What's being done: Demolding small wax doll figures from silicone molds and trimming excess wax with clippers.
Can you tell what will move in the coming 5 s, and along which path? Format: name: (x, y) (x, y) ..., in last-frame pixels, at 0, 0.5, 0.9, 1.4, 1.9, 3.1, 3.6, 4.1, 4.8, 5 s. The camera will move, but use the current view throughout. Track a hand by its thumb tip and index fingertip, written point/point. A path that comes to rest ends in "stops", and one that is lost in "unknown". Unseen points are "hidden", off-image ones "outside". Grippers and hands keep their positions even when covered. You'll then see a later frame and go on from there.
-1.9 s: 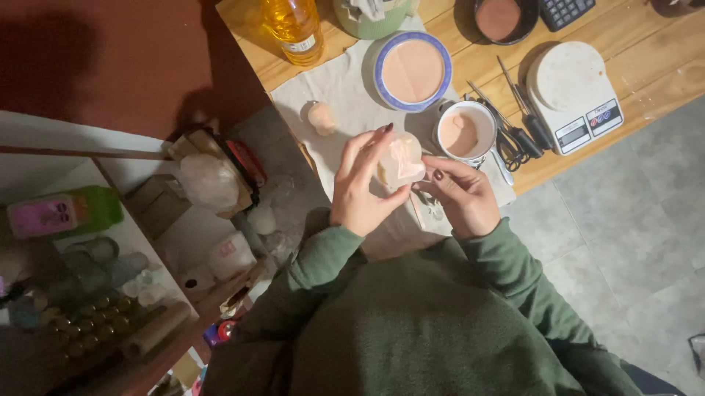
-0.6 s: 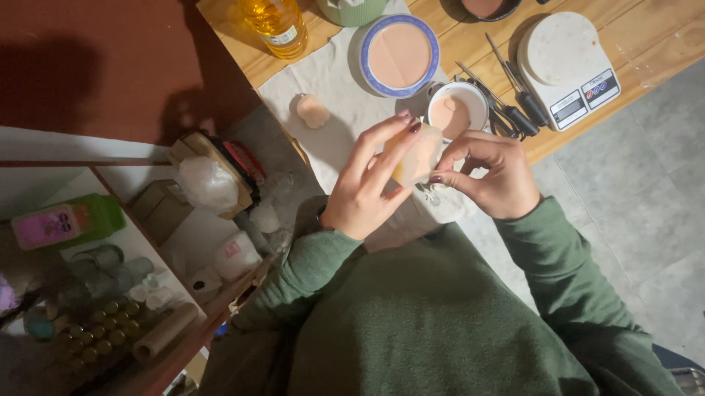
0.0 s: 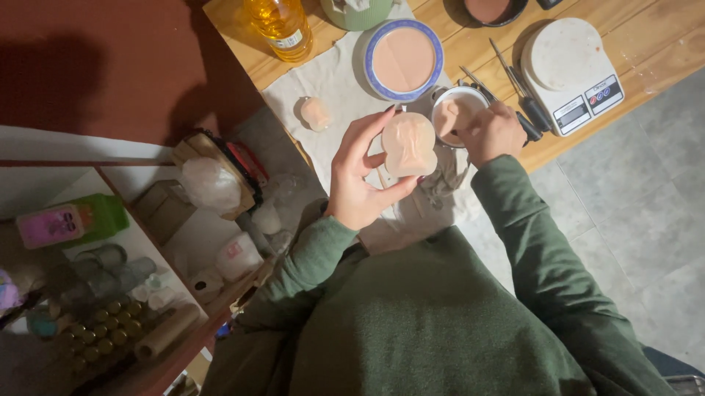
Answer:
translucent silicone mold with peach wax figure: (409, 145) (408, 137) (415, 133) (420, 149) (422, 157) (422, 171) (421, 165) (419, 162) (409, 162) (410, 163)
left hand: (417, 177)/(394, 109) (416, 168)/(387, 101) (414, 168)/(394, 105) (412, 171)/(404, 133) (411, 173)/(403, 134) (407, 174)/(409, 154) (402, 170)/(402, 149) (412, 177)/(405, 149) (394, 166)/(392, 148) (395, 164)/(395, 146)
right hand: (461, 131)/(471, 129) (442, 160)/(431, 140) (455, 152)/(442, 141) (443, 170)/(441, 145) (442, 173)/(440, 149) (446, 176)/(438, 150) (441, 171)/(446, 109) (435, 171)/(454, 150) (477, 131)/(482, 123) (475, 124)/(477, 115)

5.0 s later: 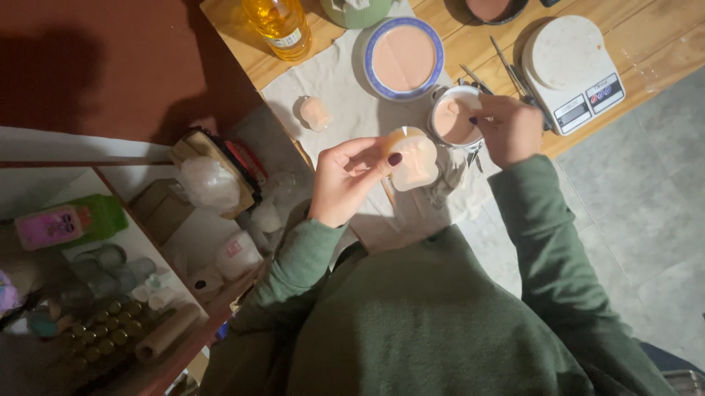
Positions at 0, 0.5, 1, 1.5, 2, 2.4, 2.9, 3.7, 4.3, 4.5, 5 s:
translucent silicone mold with peach wax figure: (410, 158) (418, 166) (421, 167) (415, 147) (422, 164) (424, 165) (414, 176) (418, 185) (426, 192) (423, 191) (416, 185)
left hand: (395, 160)/(395, 142) (414, 179)/(403, 144) (405, 169)/(405, 146) (395, 160)/(387, 136) (401, 168)/(403, 149) (394, 167)/(397, 151) (421, 199)/(422, 146) (423, 200)/(428, 157) (426, 210)/(433, 169) (421, 210)/(431, 166) (418, 218)/(439, 157)
right hand: (474, 120)/(477, 110) (436, 162)/(430, 138) (440, 150)/(430, 139) (445, 172)/(435, 139) (449, 185)/(443, 145) (457, 183)/(447, 143) (446, 192)/(460, 151) (453, 185)/(460, 175) (471, 202)/(477, 189) (466, 200)/(471, 185) (442, 185)/(432, 158)

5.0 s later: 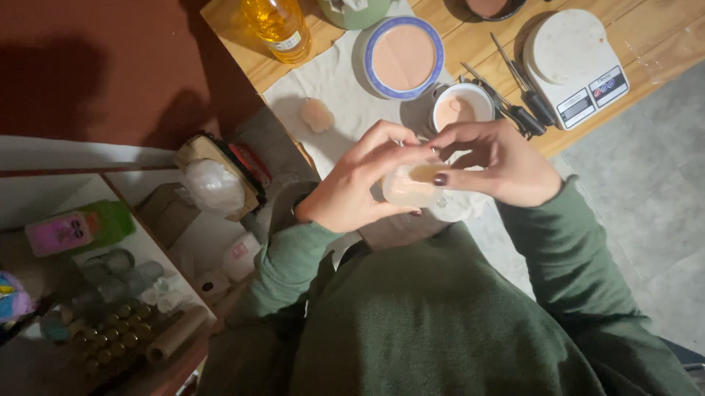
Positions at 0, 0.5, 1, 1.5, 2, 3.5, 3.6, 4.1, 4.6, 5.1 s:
translucent silicone mold with peach wax figure: (413, 181) (409, 148) (413, 154) (418, 150) (418, 155) (417, 151) (417, 151) (416, 151) (421, 143) (424, 152)
left hand: (416, 214)/(435, 152) (402, 170)/(396, 129) (395, 175)/(393, 128) (395, 172)/(393, 123) (408, 153)/(406, 134) (417, 163)/(409, 137) (416, 160)/(408, 141) (412, 159)/(410, 141) (407, 156)/(407, 133) (418, 169)/(405, 132)
right hand: (440, 180)/(429, 154) (427, 167)/(426, 143) (437, 168)/(430, 146) (451, 156)/(448, 140) (432, 154)/(424, 128) (445, 146)/(441, 127) (444, 141)/(439, 126) (447, 124)/(444, 122) (458, 125)/(440, 103) (450, 162)/(440, 129)

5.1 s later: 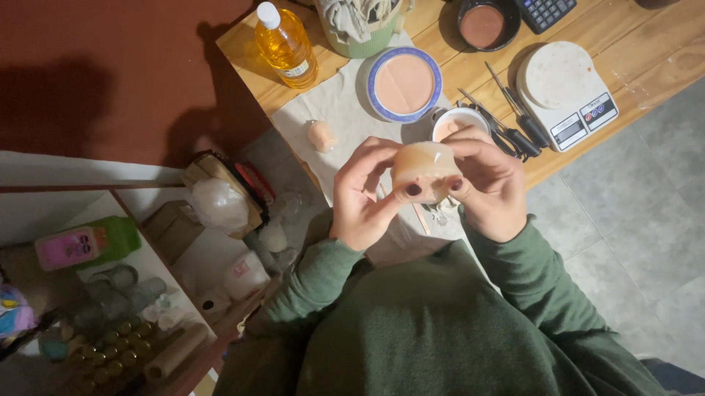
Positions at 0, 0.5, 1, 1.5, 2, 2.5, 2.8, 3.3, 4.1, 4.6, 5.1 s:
translucent silicone mold with peach wax figure: (425, 173) (423, 178) (424, 186) (425, 190) (423, 193) (422, 178) (416, 157) (425, 152) (428, 167) (414, 147) (423, 171)
left hand: (419, 188)/(407, 155) (405, 181)/(405, 151) (398, 183)/(407, 162) (390, 179)/(408, 166) (387, 175)/(418, 172) (390, 167)/(412, 164) (391, 159)/(396, 144) (401, 176)/(402, 154) (387, 187)/(405, 185) (399, 181)/(402, 159) (405, 188)/(402, 158)
right hand: (449, 182)/(440, 153) (451, 175)/(436, 158) (461, 176)/(439, 165) (466, 174)/(440, 167) (466, 172)/(441, 172) (467, 163)/(440, 156) (448, 173)/(430, 147) (445, 179)/(439, 153) (460, 190)/(442, 170) (451, 188)/(427, 142) (450, 193)/(445, 157)

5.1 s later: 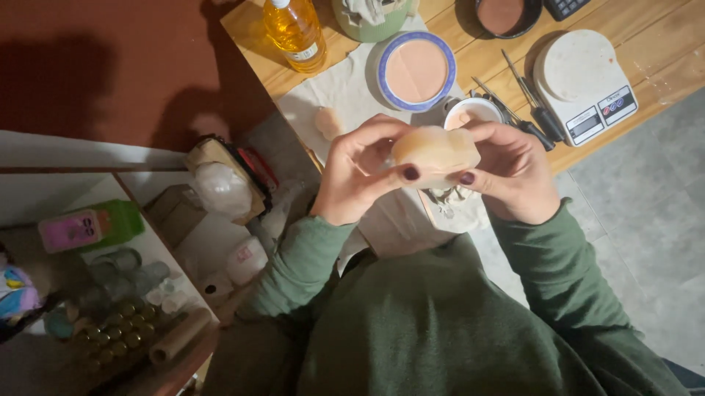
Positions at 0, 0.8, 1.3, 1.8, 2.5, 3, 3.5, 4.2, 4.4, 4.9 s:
translucent silicone mold with peach wax figure: (434, 156) (442, 152) (440, 132) (387, 170) (371, 172) (369, 173) (367, 174) (369, 167) (369, 165) (367, 160)
left hand: (415, 174)/(412, 142) (401, 154)/(412, 128) (405, 166)/(403, 132) (372, 163)/(377, 157) (349, 160)/(368, 166) (344, 160)/(365, 162) (341, 160)/(364, 162) (351, 163)/(361, 160) (355, 164)/(361, 161) (360, 162)/(357, 154)
right hand: (461, 180)/(457, 142) (488, 153)/(473, 127) (462, 161)/(460, 124) (403, 165)/(395, 154) (389, 154)/(372, 158) (389, 154)/(372, 156) (387, 154)/(371, 159) (387, 152)/(374, 153) (387, 151)/(376, 148) (381, 143)/(384, 127)

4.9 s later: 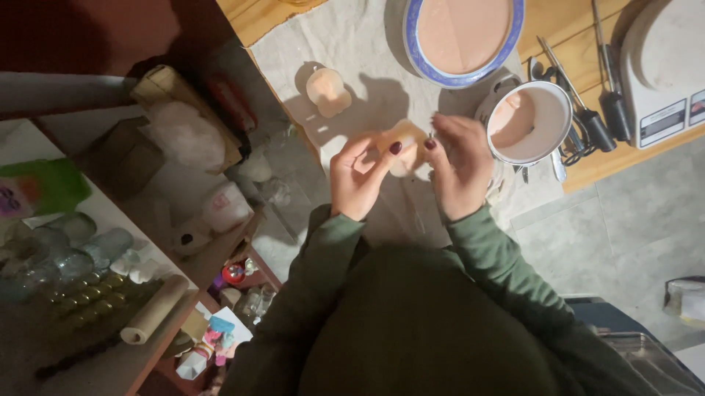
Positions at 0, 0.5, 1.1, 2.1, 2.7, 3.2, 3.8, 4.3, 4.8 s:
translucent silicone mold with peach wax figure: (403, 148) (405, 144) (410, 155) (407, 159) (405, 164) (395, 152) (402, 157) stops
left hand: (394, 151)/(389, 136) (394, 149)/(382, 121) (396, 158)/(384, 126) (400, 146)/(377, 114) (395, 145)/(380, 123) (393, 167)/(386, 131) (383, 153)/(387, 129) (396, 159)/(396, 137) (397, 149)/(384, 121)
right hand: (432, 142)/(439, 119) (400, 173)/(428, 135) (406, 179)/(427, 144) (396, 181)/(421, 152) (393, 185)/(420, 151) (411, 193)/(417, 149) (417, 178)/(427, 150) (401, 179)/(427, 151) (398, 184)/(423, 155)

